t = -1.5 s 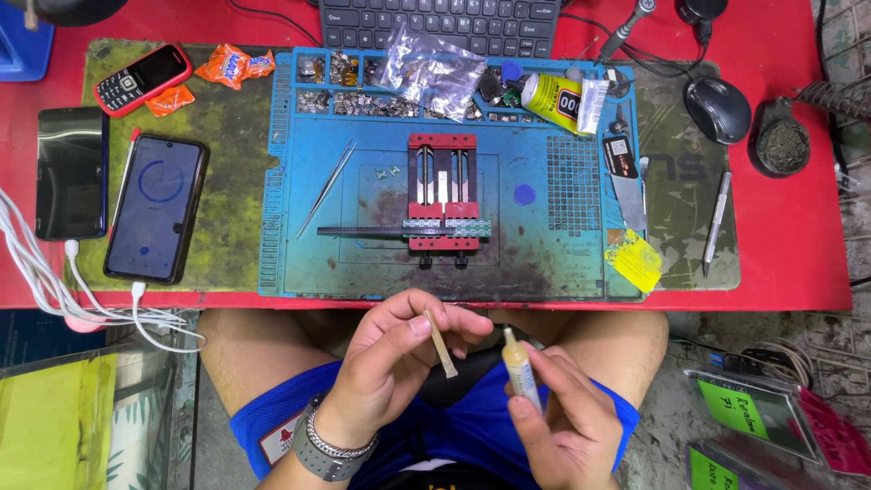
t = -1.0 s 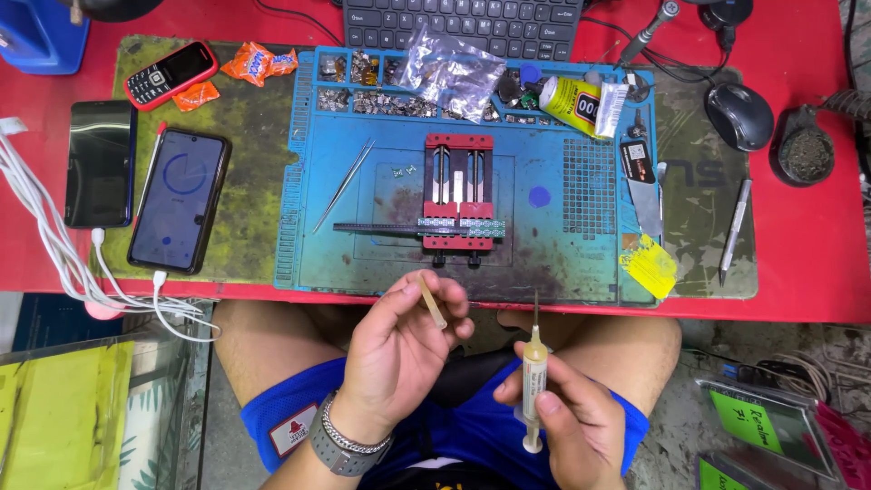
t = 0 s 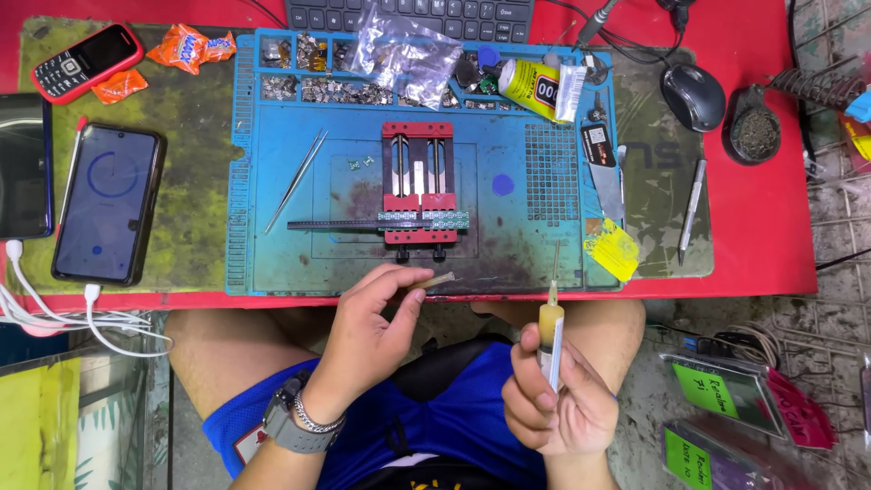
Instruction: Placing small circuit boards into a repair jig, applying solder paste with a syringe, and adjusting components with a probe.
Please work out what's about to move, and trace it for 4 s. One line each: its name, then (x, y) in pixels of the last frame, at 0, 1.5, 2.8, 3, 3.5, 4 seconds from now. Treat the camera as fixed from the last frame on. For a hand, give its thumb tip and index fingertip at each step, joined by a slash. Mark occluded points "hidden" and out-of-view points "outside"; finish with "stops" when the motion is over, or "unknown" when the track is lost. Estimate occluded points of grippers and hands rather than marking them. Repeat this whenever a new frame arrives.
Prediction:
flux syringe with needle: (550, 347) (542, 359) (539, 352) (531, 345) (491, 339) (443, 339)
translucent needle cap: (435, 282) (445, 288) (379, 263) (333, 256) (331, 249) (331, 249)
left hand: (419, 291)/(432, 274) (432, 297)/(441, 284) (362, 281)/(365, 267) (312, 268)/(316, 254) (282, 277)/(284, 249) (332, 339)/(329, 337)
right hand: (564, 358)/(530, 345) (557, 357)/(521, 349) (548, 362)/(524, 329) (540, 355)/(517, 322) (495, 351)/(490, 318) (448, 354)/(437, 322)

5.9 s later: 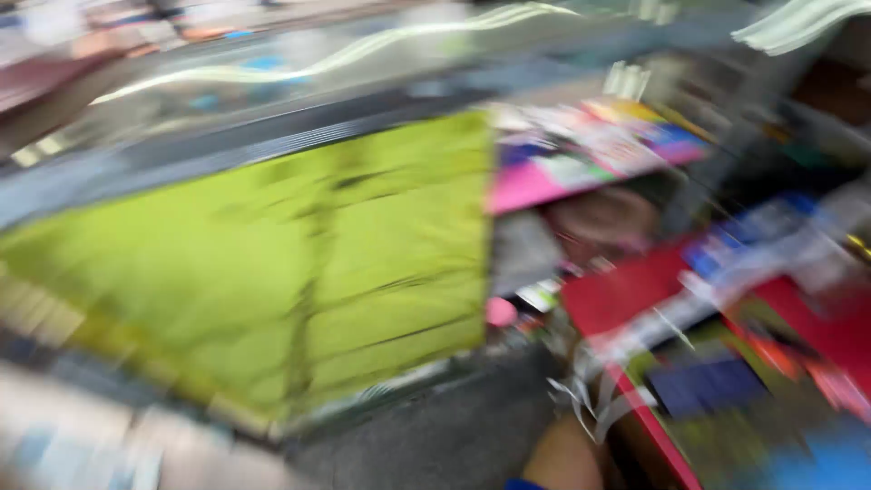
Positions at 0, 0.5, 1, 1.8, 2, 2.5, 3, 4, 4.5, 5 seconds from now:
pink cloth: hidden hidden outside outside outside outside (619, 373) (607, 305) outside outside
right hand: (794, 451)/(775, 420) outside outside outside outside outside outside outside outside outside

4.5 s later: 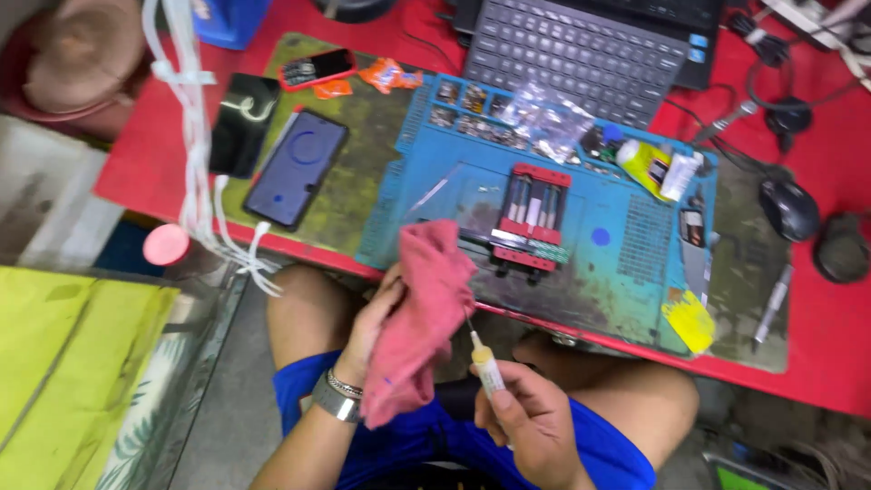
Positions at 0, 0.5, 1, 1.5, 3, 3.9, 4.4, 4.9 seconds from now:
flux syringe with needle: (490, 377) (501, 357) (504, 350) (508, 358) (508, 370) (528, 378) (530, 377) (539, 381)
pink cloth: (419, 316) (483, 327) (490, 330) (502, 322) (504, 332) (368, 261) (431, 252) (437, 258)
left hand: (400, 284)/(411, 265) (472, 318)/(487, 306) (491, 314)/(499, 310) (485, 311)/(495, 312) (488, 336)/(489, 329) (352, 252)/(351, 254) (446, 261)/(455, 253) (428, 266)/(427, 254)
right hand: (500, 391)/(479, 366) (505, 369)/(490, 359) (499, 362)/(507, 334) (503, 372)/(512, 340) (514, 388)/(492, 361) (520, 389)/(522, 362) (525, 390)/(529, 363) (532, 394)/(537, 367)

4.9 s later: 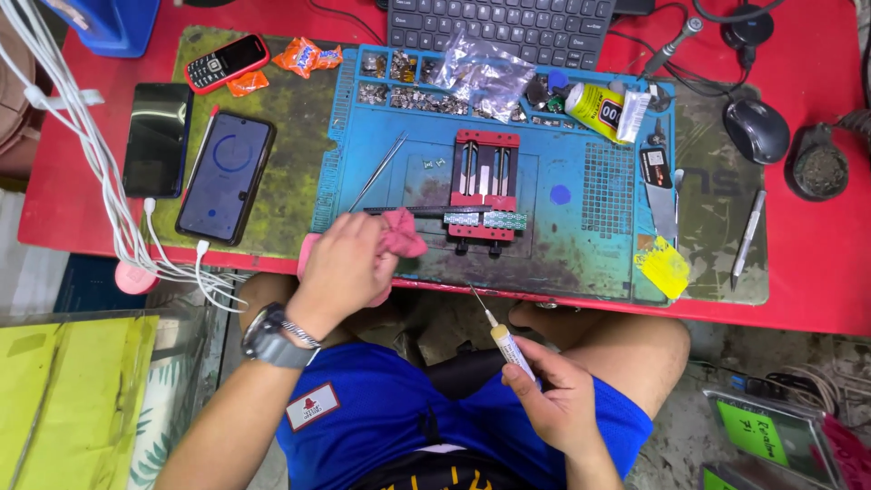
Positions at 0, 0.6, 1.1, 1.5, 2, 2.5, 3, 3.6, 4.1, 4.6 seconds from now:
flux syringe with needle: (513, 354) (511, 345) (504, 341) (502, 336) (485, 343) (493, 356) (532, 340) (619, 326) (582, 227) (599, 217)
translucent needle cap: (385, 242) (385, 242) (385, 242) (385, 242) (385, 242) (410, 280) (463, 265) (575, 160) stops
pink cloth: (386, 248) (129, 233) (71, 140) (68, 160) (68, 185) stops
black component tape strip: (429, 211) (429, 211) (429, 211) (429, 211) (429, 211) (429, 211) (429, 211) (429, 211) (429, 211) (451, 191)
left hand: (382, 256)/(379, 244) (84, 222)/(73, 220) (70, 158)/(42, 126) (71, 188)/(55, 180) (336, 285)/(341, 257) (409, 280)/(415, 273) (456, 276)/(464, 267) (511, 188)/(511, 162) (411, 232)/(399, 199) (436, 224)/(443, 199)
right hand: (507, 369)/(509, 341) (506, 359)/(506, 333) (498, 350)/(496, 323) (498, 346)/(495, 320) (483, 356)/(481, 333) (488, 371)/(490, 344) (529, 360)/(533, 327) (611, 338)/(628, 329) (583, 243)/(592, 226) (599, 230)/(611, 216)

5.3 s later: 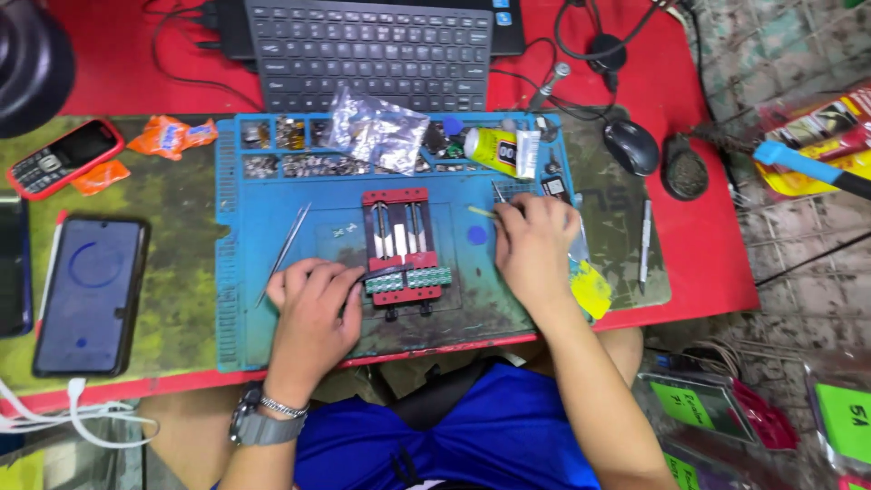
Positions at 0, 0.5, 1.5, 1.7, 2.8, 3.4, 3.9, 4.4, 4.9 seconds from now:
flux syringe with needle: (502, 200) (520, 247) stops
black component tape strip: (367, 276) (305, 330) (424, 313) (428, 309) (364, 271) (361, 257) (356, 254) (358, 247) (360, 241)
metal tweezers: (284, 250) (284, 250) (494, 309) (504, 287) (468, 286) (462, 284) (459, 285) stops
left hand: (356, 289)/(363, 275) (307, 344)/(311, 325) (411, 324)/(416, 303) (412, 318)/(418, 300) (403, 310)/(413, 299) (409, 299)/(412, 295) (405, 297)/(408, 298) (404, 299)/(401, 299) (403, 299)/(398, 298)
right hand: (498, 226)/(497, 214) (340, 242)/(315, 235) (454, 323)/(445, 321) (452, 320)/(445, 319) (419, 307)/(411, 300) (418, 298)/(411, 291) stops

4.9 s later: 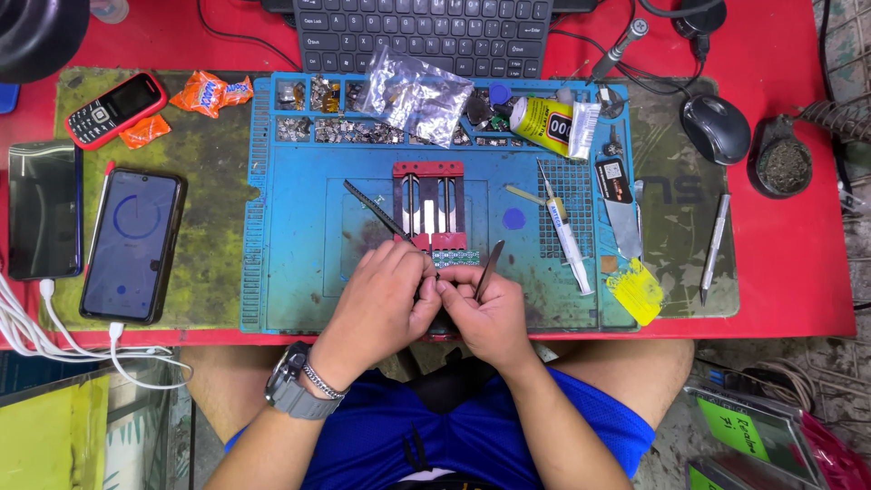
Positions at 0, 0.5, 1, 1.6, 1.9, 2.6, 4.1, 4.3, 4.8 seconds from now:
black component tape strip: (385, 219) (381, 221) (375, 232) (390, 247) (394, 247) (393, 248) (299, 237) (293, 238) (311, 243)
metal tweezers: (489, 271) (484, 260) (495, 245) stops
left hand: (429, 283)/(424, 282) (426, 284)/(422, 280) (410, 275)/(406, 274) (396, 265)/(391, 267) (384, 253)/(379, 255) (368, 250)/(369, 247) (292, 250)/(294, 239) (291, 251)/(293, 239) (285, 265)/(306, 247)
right hand: (441, 285)/(437, 275) (440, 283)/(439, 276) (446, 279)/(444, 275) (449, 281)/(451, 277) (451, 281)/(453, 276) (453, 281)/(455, 275) (451, 280)/(444, 268) stops

